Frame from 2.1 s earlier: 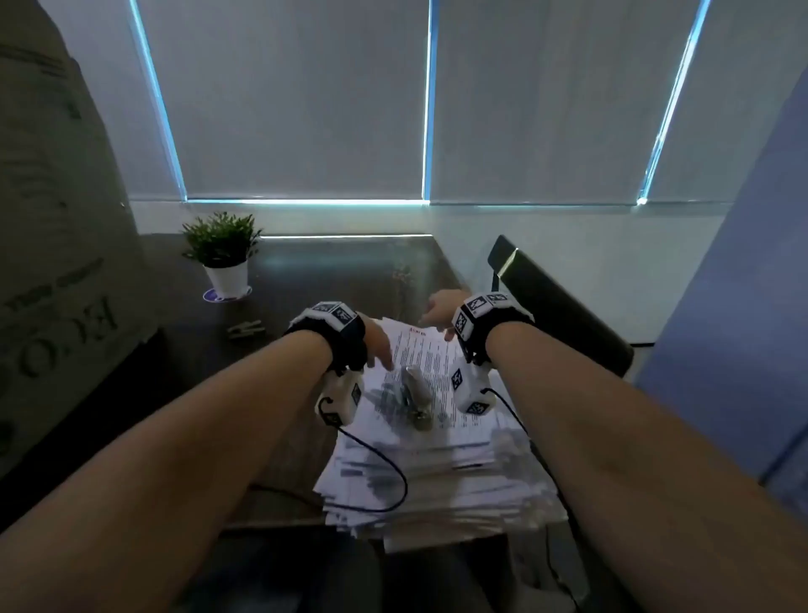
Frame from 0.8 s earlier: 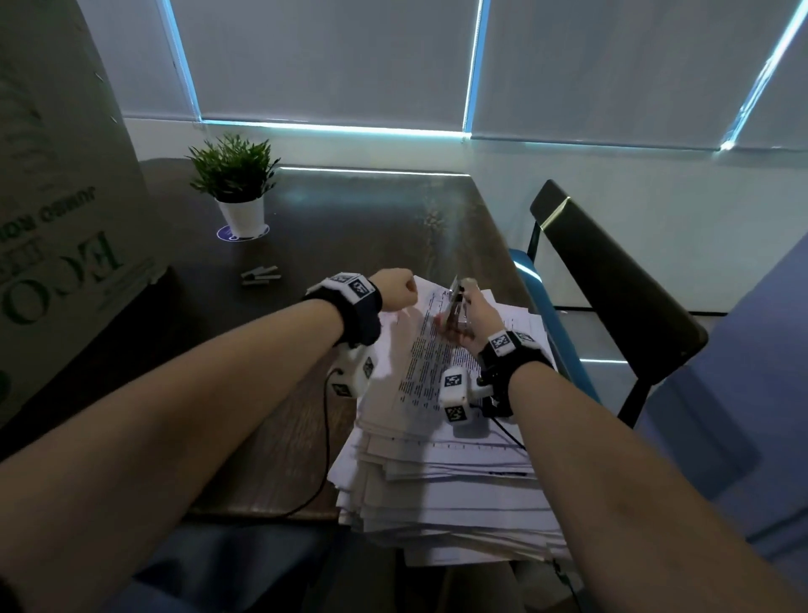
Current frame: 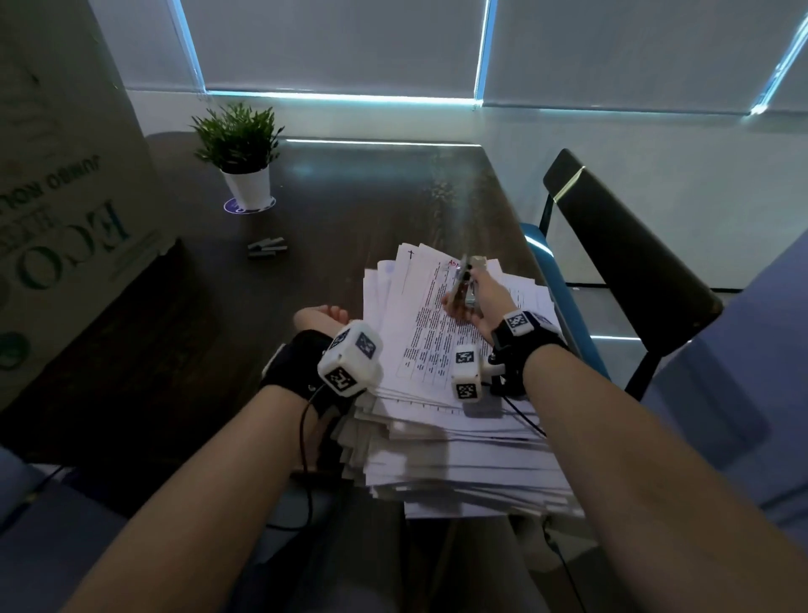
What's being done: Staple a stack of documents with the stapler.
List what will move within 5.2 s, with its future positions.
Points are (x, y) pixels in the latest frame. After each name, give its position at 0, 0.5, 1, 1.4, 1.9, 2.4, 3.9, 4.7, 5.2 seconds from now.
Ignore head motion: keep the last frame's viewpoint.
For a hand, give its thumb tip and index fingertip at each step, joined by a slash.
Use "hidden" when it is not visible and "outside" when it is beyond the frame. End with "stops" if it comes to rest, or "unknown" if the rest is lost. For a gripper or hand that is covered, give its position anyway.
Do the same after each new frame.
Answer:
grey metal stapler: (466, 284) (472, 332) (513, 330) (495, 258) (471, 251) (493, 276) (426, 312) (453, 307) (501, 316)
thick untidy stack of documents: (452, 411) (452, 411) (452, 411) (452, 411) (452, 411) (452, 411) (452, 411) (452, 411) (458, 396)
set of printed sheets with red heading: (436, 329) (453, 332) (479, 319) (454, 318) (457, 355) (453, 356) (465, 403) (470, 407) (460, 394)
left hand: (325, 309)/(332, 301) (401, 314)/(405, 290) (437, 301)/(401, 292) (404, 297)/(393, 299) (393, 342)/(385, 327) (437, 293)/(415, 293) (406, 311)/(401, 279) (427, 353)/(393, 291) (410, 341)/(388, 283)
right hand: (474, 268)/(460, 280) (465, 313)/(463, 329) (508, 309)/(505, 327) (496, 243)/(487, 250) (466, 236)/(468, 255) (498, 257)/(482, 277) (429, 316)/(420, 284) (452, 304)/(451, 303) (492, 303)/(494, 312)

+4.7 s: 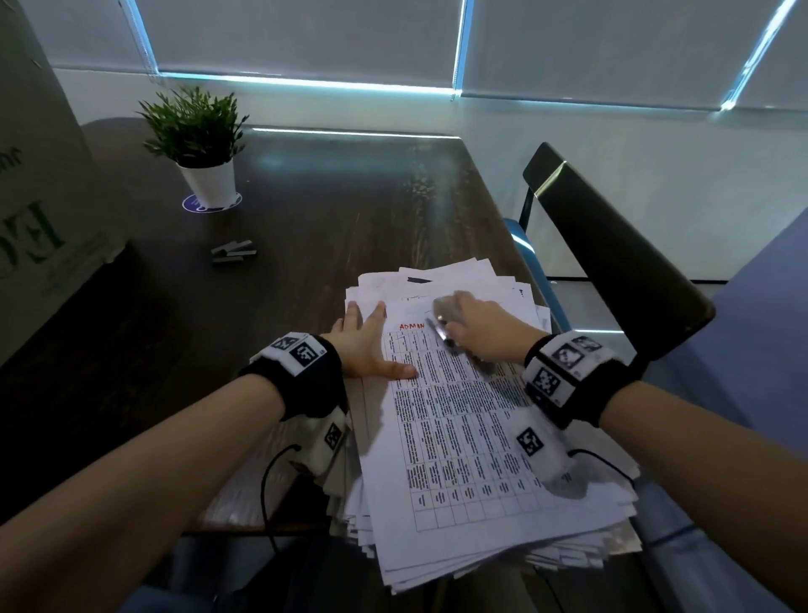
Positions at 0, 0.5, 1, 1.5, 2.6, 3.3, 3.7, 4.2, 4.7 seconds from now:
grey metal stapler: (446, 322) (497, 330) (393, 320) (398, 281) (380, 275) (390, 356) (385, 357) (377, 356) (363, 351)
thick untidy stack of documents: (465, 427) (455, 423) (345, 411) (335, 410) stops
set of printed sheets with red heading: (467, 432) (454, 417) (349, 403) (363, 398) (423, 443) (436, 454) stops
left hand: (419, 375)/(377, 302) (399, 360)/(371, 294) (314, 354)/(254, 297) (290, 300)/(286, 272) (342, 326)/(338, 323) (387, 395)/(342, 313) stops
right hand: (445, 320)/(444, 318) (488, 316)/(490, 325) (397, 304)/(397, 316) (395, 268)/(401, 276) (376, 260)/(380, 261) (391, 355)/(367, 325) (390, 354)/(366, 328) (385, 357)/(360, 328) (367, 361)/(357, 327)

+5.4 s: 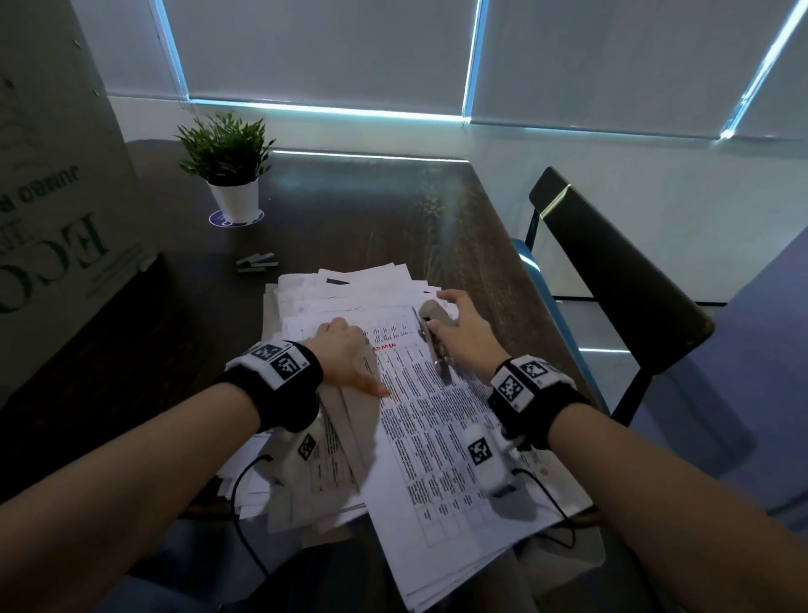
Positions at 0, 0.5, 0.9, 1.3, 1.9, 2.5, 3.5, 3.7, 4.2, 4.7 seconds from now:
grey metal stapler: (434, 336) (518, 357) (549, 379) (555, 371) (451, 340) (412, 280) (236, 335) (283, 296) (394, 322) (384, 326)
set of printed sheets with red heading: (432, 445) (433, 436) (435, 437) (434, 434) (400, 378) (343, 260) (190, 381) (154, 361) stops
set of sheets printed with tables: hidden hidden hidden hidden hidden (357, 408) (357, 408) (357, 408) (334, 401) (385, 419)
left hand: (389, 394)/(361, 335) (387, 390)/(362, 336) (386, 389)/(367, 353) (361, 381)/(333, 362) (366, 306)/(367, 319) (292, 259)/(286, 263) (200, 310)/(190, 300) (263, 353)/(261, 340) (316, 311)/(316, 287) (350, 323)/(343, 309)
right hand: (434, 321)/(437, 299) (520, 335)/(506, 342) (549, 353)/(530, 355) (551, 342)/(543, 325) (441, 322)/(441, 329) (405, 257)/(406, 287) (218, 323)/(244, 355) (274, 271)/(274, 301) (384, 301)/(380, 315) (382, 328)/(395, 321)

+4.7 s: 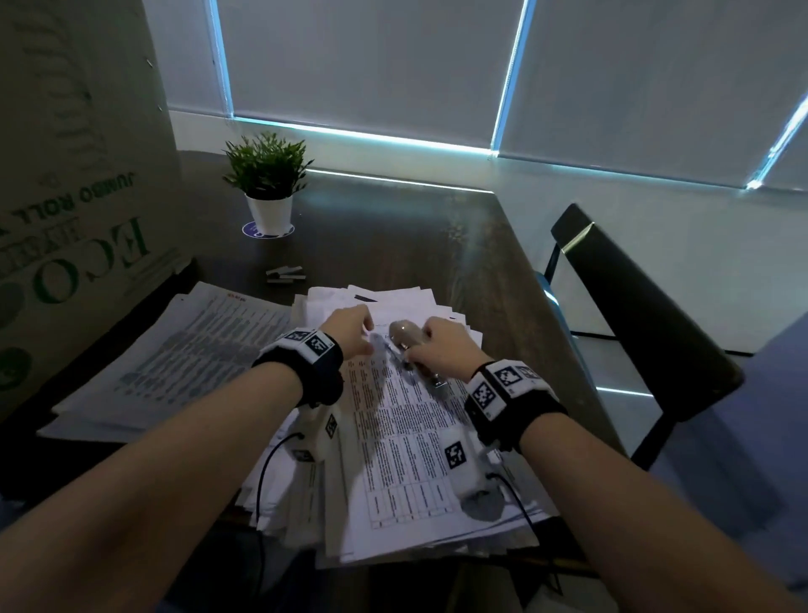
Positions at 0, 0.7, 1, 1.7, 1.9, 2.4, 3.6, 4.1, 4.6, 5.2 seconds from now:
grey metal stapler: (410, 348) (399, 355) (393, 345) (406, 333) (426, 350) (408, 348) (444, 328) (532, 358) (573, 344) (453, 353)
set of sheets printed with tables: (414, 442) (425, 450) (424, 449) (427, 448) (429, 447) (431, 451) (423, 446) (427, 463) (427, 463) (404, 432)
left hand: (375, 342)/(370, 327) (394, 379)/(359, 319) (396, 383)/(359, 319) (397, 382)/(359, 320) (404, 384)/(359, 319) (414, 385)/(361, 317) (436, 333)/(413, 324) (506, 367)/(509, 365) (516, 344)/(509, 356) (365, 355)/(334, 342)
right hand: (408, 349)/(422, 344) (403, 354)/(398, 345) (395, 341)/(390, 335) (408, 330)/(402, 311) (426, 345)/(415, 326) (410, 347)/(402, 330) (438, 344)/(448, 310) (531, 373)/(526, 333) (567, 343)/(574, 352) (451, 338)/(443, 350)

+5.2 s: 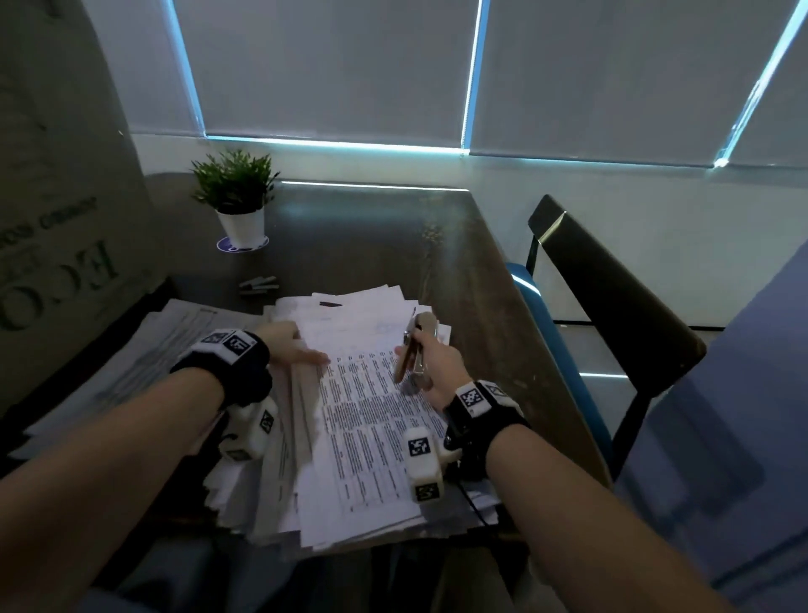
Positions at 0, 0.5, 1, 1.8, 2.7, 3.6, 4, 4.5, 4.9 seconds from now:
grey metal stapler: (415, 348) (430, 354) (442, 335) (390, 299) (391, 331) (376, 354) (369, 352) (367, 360) (403, 354)
set of sheets printed with tables: (370, 427) (378, 417) (365, 360) (324, 327) (151, 378) stops
set of sheets printed with tables: hidden hidden hidden (359, 454) (359, 454) (407, 447) (406, 450) (409, 450) (415, 447)
left hand: (330, 356)/(301, 346) (336, 355)/(335, 332) (315, 307)/(319, 302) (286, 327)/(282, 310) (274, 300)/(275, 284) (350, 355)/(346, 339) (351, 353)/(344, 345) (356, 358)/(346, 350) (354, 353)/(352, 342)
right hand: (413, 333)/(405, 345) (426, 340)/(421, 348) (431, 321)/(429, 337) (386, 279)/(379, 297) (396, 315)/(378, 325) (373, 353)/(375, 332) (370, 355)/(362, 339) (371, 351)/(358, 359) (389, 337)/(375, 340)

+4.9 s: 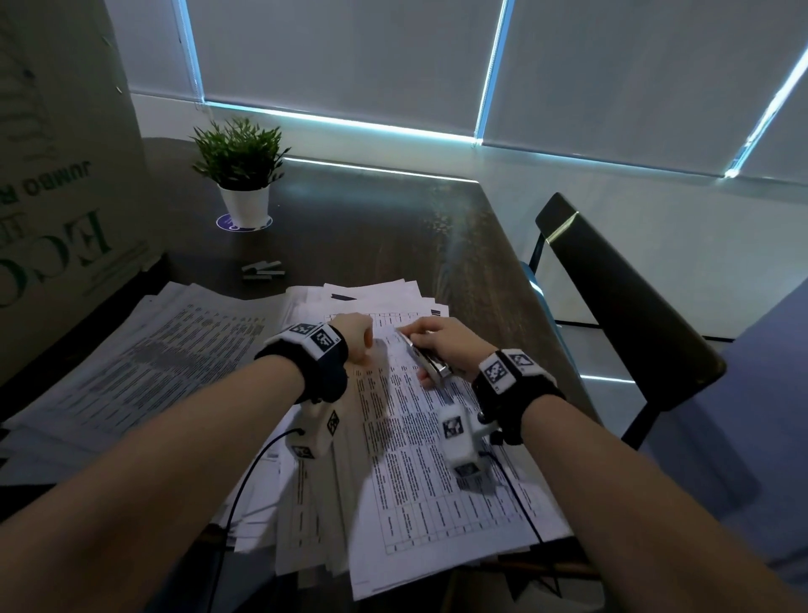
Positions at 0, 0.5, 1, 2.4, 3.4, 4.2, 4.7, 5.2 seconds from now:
grey metal stapler: (425, 358) (404, 365) (399, 362) (559, 378) (488, 320) (444, 362) (475, 333) (450, 298)
set of sheets printed with tables: (436, 458) (435, 458) (433, 459) (424, 473) (420, 448) (395, 428) (407, 357) (390, 319)
left hand: (372, 353)/(369, 340) (384, 363)/(379, 345) (382, 365)/(377, 345) (536, 368)/(539, 364) (418, 329)/(405, 323) (390, 377)/(355, 368) (379, 291)/(372, 297) (356, 281)/(347, 277)
right hand: (411, 338)/(396, 340) (402, 356)/(392, 360) (400, 352)/(388, 358) (560, 370)/(530, 362) (482, 311)/(476, 317) (451, 350)/(440, 355) (466, 306)/(465, 327) (444, 275)/(440, 290)

